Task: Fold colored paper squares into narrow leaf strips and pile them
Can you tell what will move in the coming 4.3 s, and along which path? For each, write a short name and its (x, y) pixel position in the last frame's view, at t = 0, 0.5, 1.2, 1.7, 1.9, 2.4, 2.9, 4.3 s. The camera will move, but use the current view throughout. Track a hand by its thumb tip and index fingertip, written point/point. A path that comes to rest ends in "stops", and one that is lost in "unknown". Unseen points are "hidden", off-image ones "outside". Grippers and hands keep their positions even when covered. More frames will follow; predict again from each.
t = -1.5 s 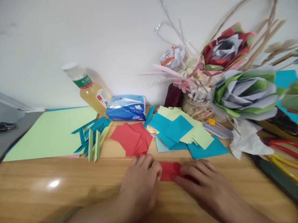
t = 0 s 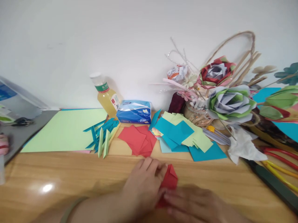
red paper piece: (169, 181) (174, 173) (172, 173) (172, 171) (171, 169) stops
left hand: (167, 187)/(167, 164) (170, 182)/(165, 173) (167, 180)/(164, 173) (164, 174)/(165, 175) (163, 170)/(165, 175) (162, 172)/(162, 174) (160, 172)/(160, 177) (158, 170)/(159, 173)

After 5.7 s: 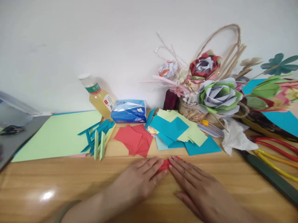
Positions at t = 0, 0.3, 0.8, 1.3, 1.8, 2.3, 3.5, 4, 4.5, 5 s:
red paper piece: (166, 164) (166, 165) (170, 164) (166, 169) (167, 172) (167, 172) (167, 171) (169, 166) (168, 166) (166, 171)
left hand: (156, 181)/(166, 170) (158, 180)/(164, 170) (154, 178)/(161, 172) (158, 175)/(159, 175) (158, 168)/(156, 172) (157, 169)/(151, 171) (162, 171)/(163, 172) (159, 168)/(162, 171) (159, 169)/(159, 173) (167, 173)/(165, 190)
right hand: (180, 187)/(169, 168) (180, 183)/(170, 167) (187, 173)/(179, 162) (176, 174)/(171, 171) (175, 166)/(180, 170) (175, 165)/(181, 170) (172, 173)/(168, 170) (172, 175)/(169, 161) (166, 169)/(163, 162) (161, 175)/(161, 175)

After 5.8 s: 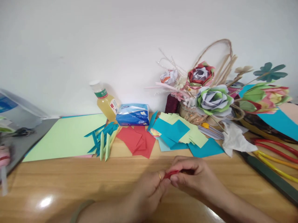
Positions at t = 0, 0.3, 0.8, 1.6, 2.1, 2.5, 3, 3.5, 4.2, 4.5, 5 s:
red paper piece: (171, 174) (172, 176) (171, 176) (173, 177) (170, 177) (173, 178) (168, 159) (166, 168) (168, 167) (170, 168) (167, 173)
left hand: (171, 177)/(165, 193) (171, 180)/(166, 194) (170, 177)/(174, 188) (166, 174)/(164, 186) (167, 176)/(167, 190) (170, 181)/(174, 195) (163, 164)/(167, 173) (164, 169)/(163, 173) (163, 166)/(163, 170) (147, 149)/(151, 167) (170, 175)/(172, 171)
right hand: (169, 177)/(167, 176) (167, 177)/(169, 181) (169, 176)/(165, 178) (172, 176)/(171, 180) (176, 171)/(171, 181) (174, 180)/(168, 180) (179, 153)/(179, 160) (172, 171)/(176, 182) (176, 170)/(179, 180) (176, 170)/(178, 182) (171, 173)/(177, 186)

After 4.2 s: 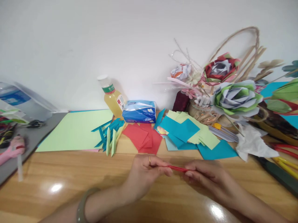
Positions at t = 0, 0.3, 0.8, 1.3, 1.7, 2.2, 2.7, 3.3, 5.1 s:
red paper piece: (176, 168) (178, 168) (174, 174) (182, 182) (109, 136) (104, 135) stops
red paper piece: (135, 135) (135, 135) (135, 135) (135, 135) (135, 135) (138, 134) (139, 133) (145, 141) (181, 179)
left hand: (172, 167)/(172, 171) (156, 148)/(159, 166) (180, 177)/(181, 173) (169, 186)/(171, 186) (108, 139)/(108, 135) (136, 135)/(139, 130) (138, 137)/(136, 133) (149, 144)/(151, 140) (163, 175)/(163, 180)
right hand: (185, 171)/(187, 182) (186, 171)/(187, 184) (180, 174)/(185, 188) (190, 185)/(185, 190) (210, 168)/(201, 166) (197, 171)/(191, 173) (195, 172)/(189, 176) (195, 171)/(187, 156) (196, 174)/(200, 182)

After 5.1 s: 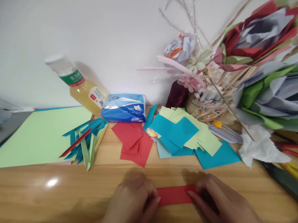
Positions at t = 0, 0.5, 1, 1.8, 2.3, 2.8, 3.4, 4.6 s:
left hand: (152, 192)/(152, 200) (152, 191)/(151, 199) (153, 189)/(153, 199) (160, 212)/(176, 196) (150, 201)/(176, 192) (146, 198)/(173, 188) (157, 201)/(163, 188) (152, 193)/(154, 190)

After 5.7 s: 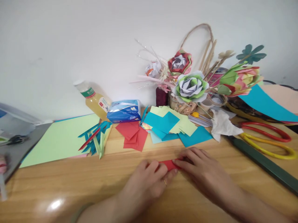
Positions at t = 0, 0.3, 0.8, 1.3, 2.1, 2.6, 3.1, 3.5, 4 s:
left hand: (165, 178)/(175, 168) (157, 181)/(166, 170) (147, 180)/(149, 177) (146, 176)/(143, 178) (154, 172)/(158, 161) (165, 165)/(164, 167) (157, 159)/(166, 164) (160, 166)/(164, 164) (157, 180)/(159, 179)
right hand: (183, 165)/(174, 163) (184, 165)/(174, 163) (185, 169)/(175, 164) (186, 180)/(171, 173) (192, 166)/(182, 157) (188, 184)/(171, 169) (172, 178)/(161, 170) (177, 174)/(171, 173) (172, 176)/(170, 179)

